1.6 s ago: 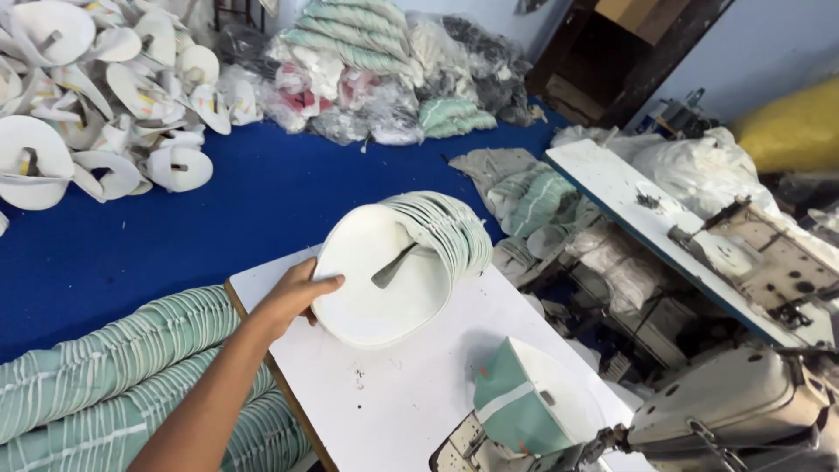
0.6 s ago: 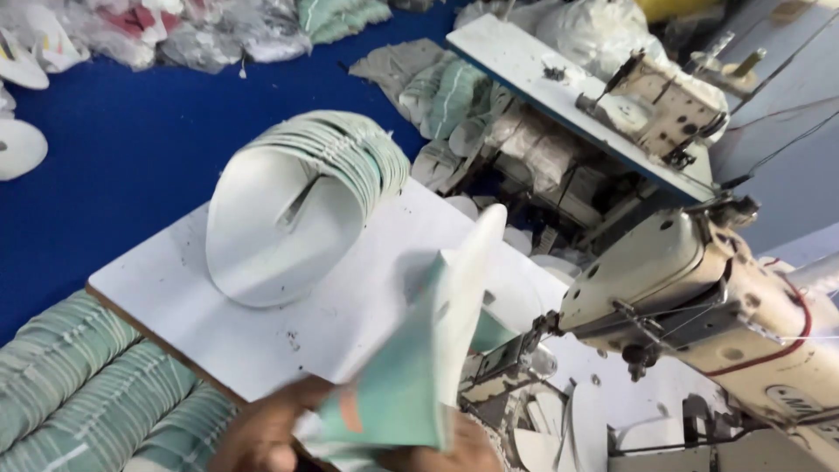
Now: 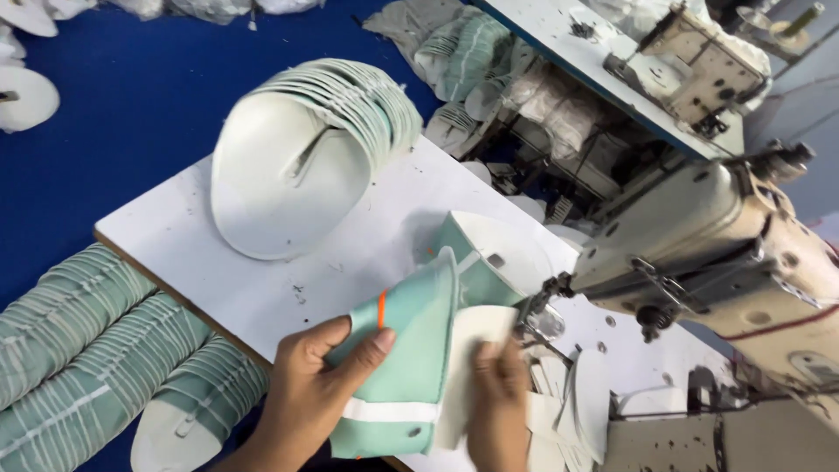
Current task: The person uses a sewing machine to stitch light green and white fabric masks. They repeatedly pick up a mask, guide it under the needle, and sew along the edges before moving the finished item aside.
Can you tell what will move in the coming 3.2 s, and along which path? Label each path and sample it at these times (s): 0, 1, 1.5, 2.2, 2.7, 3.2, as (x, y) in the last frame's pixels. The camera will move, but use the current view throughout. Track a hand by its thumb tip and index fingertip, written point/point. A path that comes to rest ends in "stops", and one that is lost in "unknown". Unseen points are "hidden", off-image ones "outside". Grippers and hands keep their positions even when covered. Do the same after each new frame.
mint green and white fabric piece: (496, 258) (496, 258) (496, 258) (496, 258) (494, 228) (533, 208)
mint green and white fabric piece: (397, 361) (454, 342) (468, 333) (476, 337) (470, 320) (472, 322)
left hand: (384, 339)/(381, 353) (473, 337)/(454, 329) (506, 296)/(482, 311) (514, 299)/(488, 306) (504, 296)/(493, 302) (512, 285)/(500, 290)
right hand: (488, 358)/(473, 344) (481, 368)/(466, 352) (505, 327)/(490, 321) (650, 397)/(659, 382) (511, 277)/(517, 266) (505, 363)/(493, 363)

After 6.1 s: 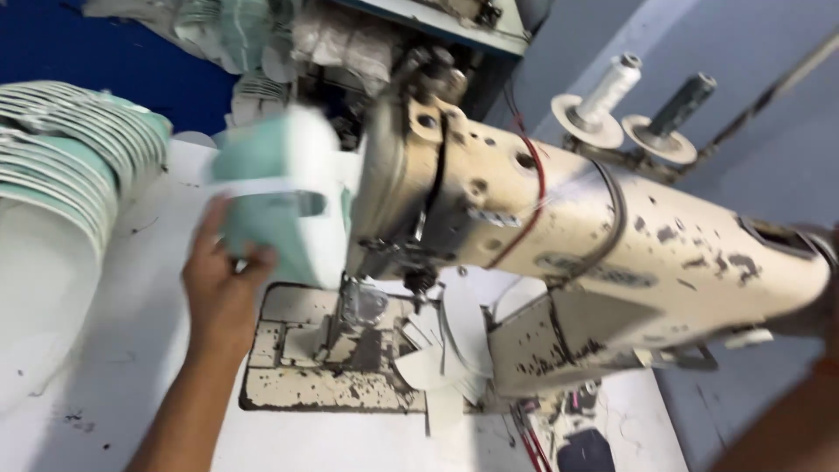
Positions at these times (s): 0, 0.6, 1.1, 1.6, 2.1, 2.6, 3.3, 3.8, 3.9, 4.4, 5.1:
mint green and white fabric piece: (282, 197) (281, 268) stops
mint green and white fabric piece: (42, 295) (42, 295) (42, 295) (42, 295) (42, 295) (42, 295) (15, 279) (240, 425) (226, 446) (168, 464) outside
white curved insert: hidden (477, 311) (472, 300) (469, 303) (472, 321) (354, 415) (368, 392) (356, 398) (351, 401) outside hidden
left hand: (276, 265)/(236, 210) (484, 387)/(490, 358) (476, 349)/(467, 341) (467, 332)/(470, 336) (457, 307)/(461, 300) (326, 397)/(338, 380) outside outside outside outside/(176, 465) outside/(173, 459)
right hand: outside/(835, 283) outside/(808, 330) outside/(806, 323) (581, 385)/(597, 376) (447, 378)/(466, 351) (344, 435)/(353, 401) (376, 411)/(388, 387) unknown

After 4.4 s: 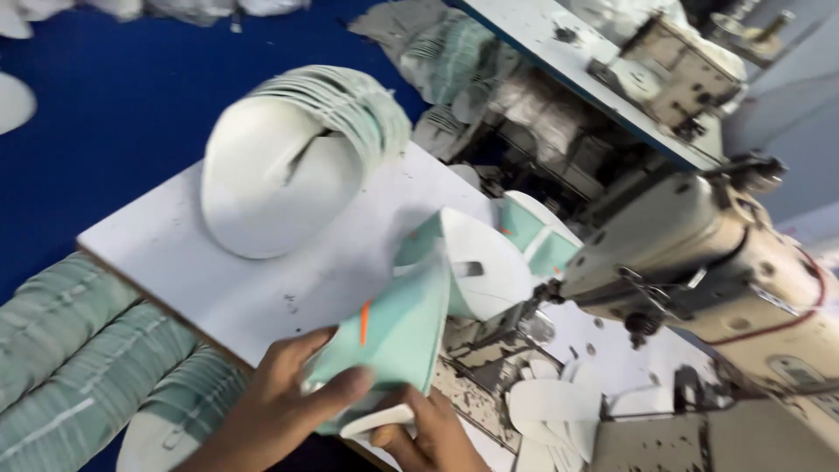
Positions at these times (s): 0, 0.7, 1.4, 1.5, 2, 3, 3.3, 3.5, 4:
mint green and white fabric piece: (469, 265) (469, 265) (469, 265) (469, 265) (469, 265) (503, 217) (527, 193) stops
mint green and white fabric piece: (389, 347) (401, 386) (458, 349) (467, 345) (477, 326) (468, 323) (464, 305) (466, 303) (469, 300)
left hand: (351, 367)/(375, 354) (373, 385)/(367, 350) (475, 323)/(456, 338) (487, 304)/(480, 315) (494, 284)/(487, 294) (492, 275)/(481, 288) (495, 266)/(484, 277) (497, 258)/(490, 265) (480, 261)/(463, 250)
right hand: (389, 423)/(392, 399) (413, 417)/(410, 362) (486, 350)/(469, 341) (492, 334)/(473, 330) (710, 398)/(737, 402) (539, 251)/(544, 253) (501, 338)/(484, 342) (491, 346)/(478, 348) (489, 353)/(482, 354)

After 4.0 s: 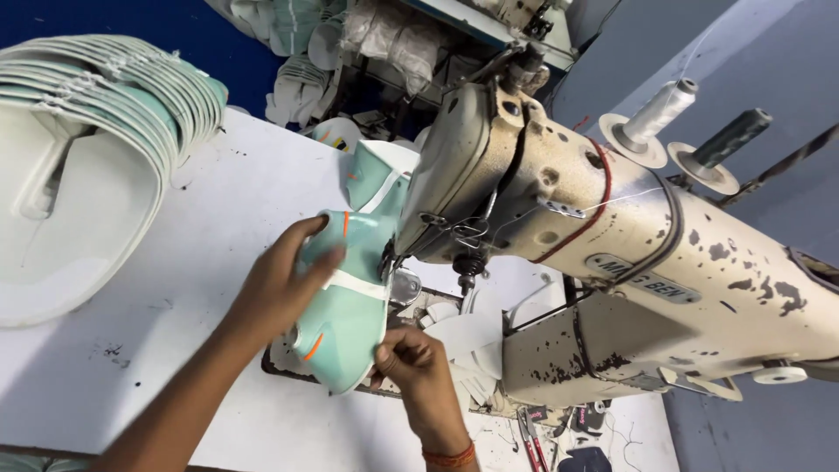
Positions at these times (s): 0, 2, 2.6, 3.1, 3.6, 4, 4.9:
mint green and white fabric piece: (341, 299) (357, 270) (372, 258) (312, 238) (306, 248) stops
mint green and white fabric piece: (72, 216) (72, 216) (72, 216) (72, 216) hidden hidden (83, 201)
white curved insert: (465, 337) (465, 337) (465, 337) (465, 337) (471, 330) (442, 314) hidden
left hand: (341, 256)/(327, 247) (377, 270)/(366, 222) (376, 267)/(380, 218) (306, 290)/(273, 263) (440, 356)/(443, 334) (433, 333)/(449, 319) (52, 253)/outside
right hand: (377, 345)/(373, 348) (708, 416)/(723, 405) unknown

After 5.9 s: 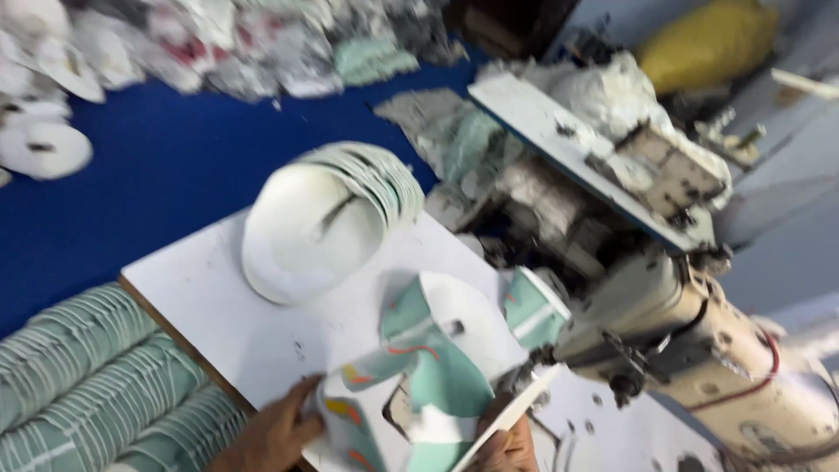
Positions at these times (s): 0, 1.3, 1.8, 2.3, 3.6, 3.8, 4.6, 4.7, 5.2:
mint green and white fabric piece: (406, 400) (384, 455) (442, 412) (453, 386) (458, 379) (454, 372) (447, 384) (451, 381) (462, 362)
white curved insert: (509, 413) (462, 405) hidden hidden hidden hidden hidden hidden hidden
left hand: (316, 427)/(321, 397) (355, 433)/(370, 399) (488, 379)/(475, 381) (502, 359)/(496, 350) (499, 358)/(495, 343) (498, 357)/(492, 345) (491, 366)/(485, 363) (497, 354)/(492, 350) (501, 330)/(493, 319)
right hand: (467, 469)/(466, 468) outside/(415, 437) (486, 422)/(471, 415) (490, 386)/(469, 380) outside (508, 394)/(516, 365) (538, 382)/(523, 387) (493, 417)/(477, 416) (489, 400)/(473, 396)

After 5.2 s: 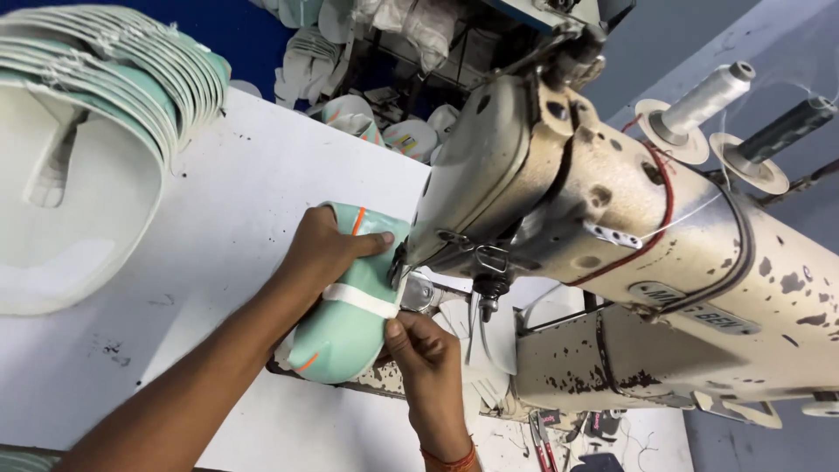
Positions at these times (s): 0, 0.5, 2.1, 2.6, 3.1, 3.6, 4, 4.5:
mint green and white fabric piece: (349, 294) (347, 320) (352, 287) (356, 288) (345, 229) (327, 251) stops
left hand: (386, 240)/(376, 229) (355, 372)/(338, 292) (379, 273)/(379, 242) (383, 288)/(385, 245) (329, 252)/(290, 202) (490, 385)/(493, 371) (507, 342)/(509, 327) (477, 386)/(479, 379)
right hand: (390, 323)/(375, 322) (397, 346)/(391, 349) unknown

